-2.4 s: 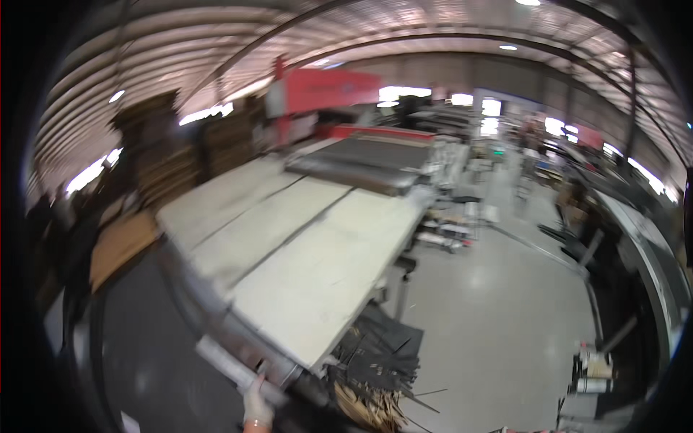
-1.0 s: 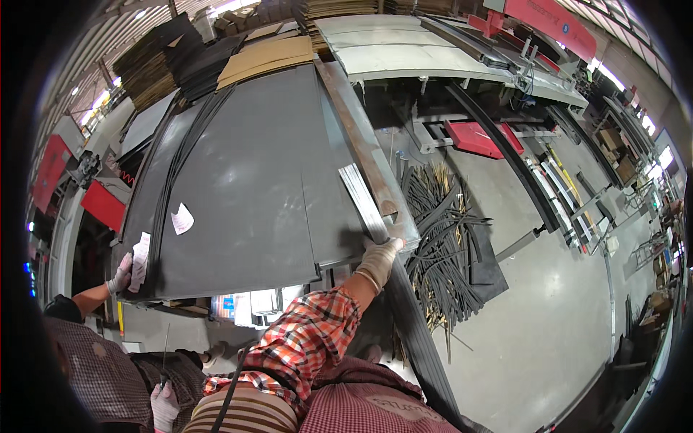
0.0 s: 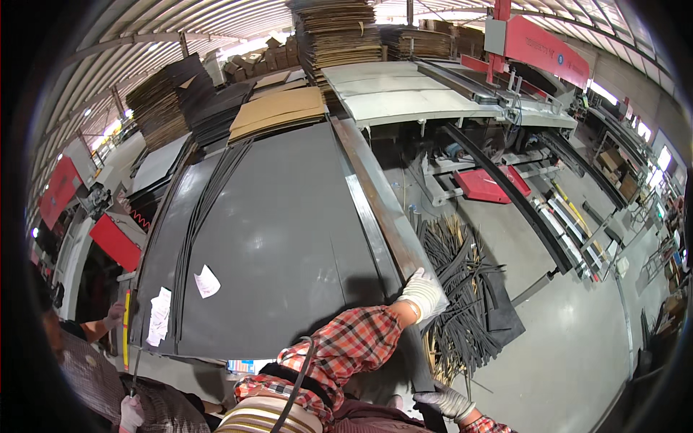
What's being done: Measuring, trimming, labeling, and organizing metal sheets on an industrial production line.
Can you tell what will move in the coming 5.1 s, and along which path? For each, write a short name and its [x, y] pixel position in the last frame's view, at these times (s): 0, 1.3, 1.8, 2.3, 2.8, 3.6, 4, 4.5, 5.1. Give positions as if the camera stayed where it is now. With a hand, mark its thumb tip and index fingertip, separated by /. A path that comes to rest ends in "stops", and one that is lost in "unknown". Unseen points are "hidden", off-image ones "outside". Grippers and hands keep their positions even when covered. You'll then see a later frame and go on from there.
bundle of long black strips: [407, 330] [392, 306] [384, 266] [382, 248] [378, 237] [372, 229] [372, 220] [355, 211] [355, 211]
long rusty metal bar: [379, 200] [381, 212] [386, 213] [393, 206] [398, 219] [393, 215] [391, 226] [381, 216] [381, 216]
left hand: [434, 295]/[429, 294] [433, 317]/[430, 318] [436, 317]/[433, 316] [442, 307]/[438, 308] [460, 327]/[448, 325] [443, 327]/[452, 308] [404, 316]/[402, 277] [412, 323]/[406, 290] outside
right hand: [418, 397]/[417, 388] [416, 384]/[411, 375] [415, 372]/[410, 365] [415, 353]/[408, 343] [426, 346]/[426, 333] [428, 360]/[433, 350] [435, 328]/[434, 301] [439, 347]/[440, 319] [389, 398]/[390, 386]

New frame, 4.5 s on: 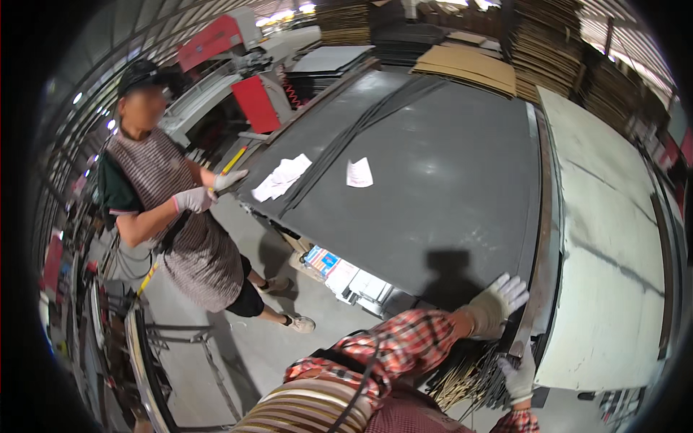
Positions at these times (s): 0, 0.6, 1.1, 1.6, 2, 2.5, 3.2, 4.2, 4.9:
left hand: [507, 325]/[525, 293] [344, 373]/[343, 366] [284, 356]/[281, 354] [311, 327]/[311, 322] [300, 342]/[299, 340] [298, 322]/[298, 320] [294, 321]/[298, 320] [296, 324]/[299, 323] [298, 310]/[300, 310]
right hand: [504, 361]/[523, 338] [428, 374]/[436, 364] [344, 288]/[345, 269] [312, 197]/[315, 173] [306, 204]/[306, 177] [311, 202]/[312, 176] [308, 205]/[315, 180] unknown

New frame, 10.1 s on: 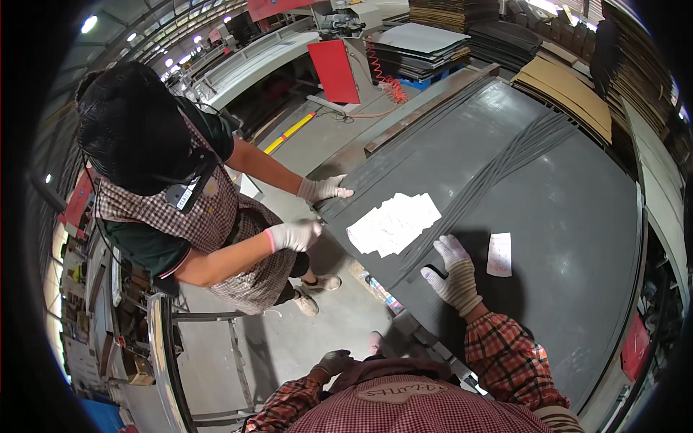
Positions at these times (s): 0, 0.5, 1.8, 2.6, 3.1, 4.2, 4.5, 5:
left hand: [351, 359]/[352, 354] [352, 360]/[353, 355] [334, 393]/[334, 392] outside outside [194, 384]/[177, 375] [192, 367]/[176, 358] [187, 342]/[174, 331]

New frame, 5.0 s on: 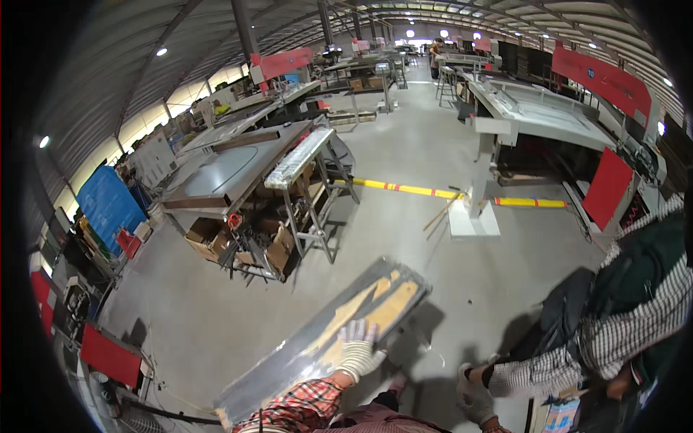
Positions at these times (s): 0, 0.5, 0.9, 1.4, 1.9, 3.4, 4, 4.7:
left hand: [384, 353]/[376, 325] [435, 303]/[432, 294] [428, 293]/[418, 292] [416, 299]/[413, 294] [445, 278]/[442, 278] [563, 252]/[557, 252] [606, 270]/[600, 274] [665, 310]/[663, 316]
right hand: [457, 407]/[464, 395] [461, 374]/[467, 369] [477, 302]/[480, 301] [521, 268]/[521, 276] [529, 296]/[530, 310] [669, 268]/[673, 279] unknown

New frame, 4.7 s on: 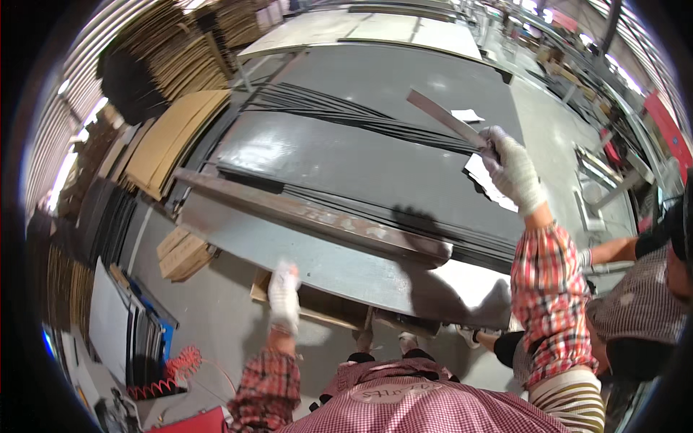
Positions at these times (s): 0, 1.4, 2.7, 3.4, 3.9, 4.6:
rusty rectangular metal bar: [312, 219] [320, 221] [306, 213] [353, 215] [467, 268] hidden
long-bladed knife with black handle: [455, 124] [435, 348] [439, 363] [448, 369] [511, 408] outside
left hand: [293, 273]/[288, 265] [271, 187]/[254, 203] [268, 186]/[244, 198] [311, 197]/[303, 207] [489, 413]/[473, 418] outside
right hand: [487, 157]/[488, 146] [433, 368]/[446, 365] [435, 384]/[449, 378] [443, 387]/[453, 383] [481, 419]/[499, 416] outside

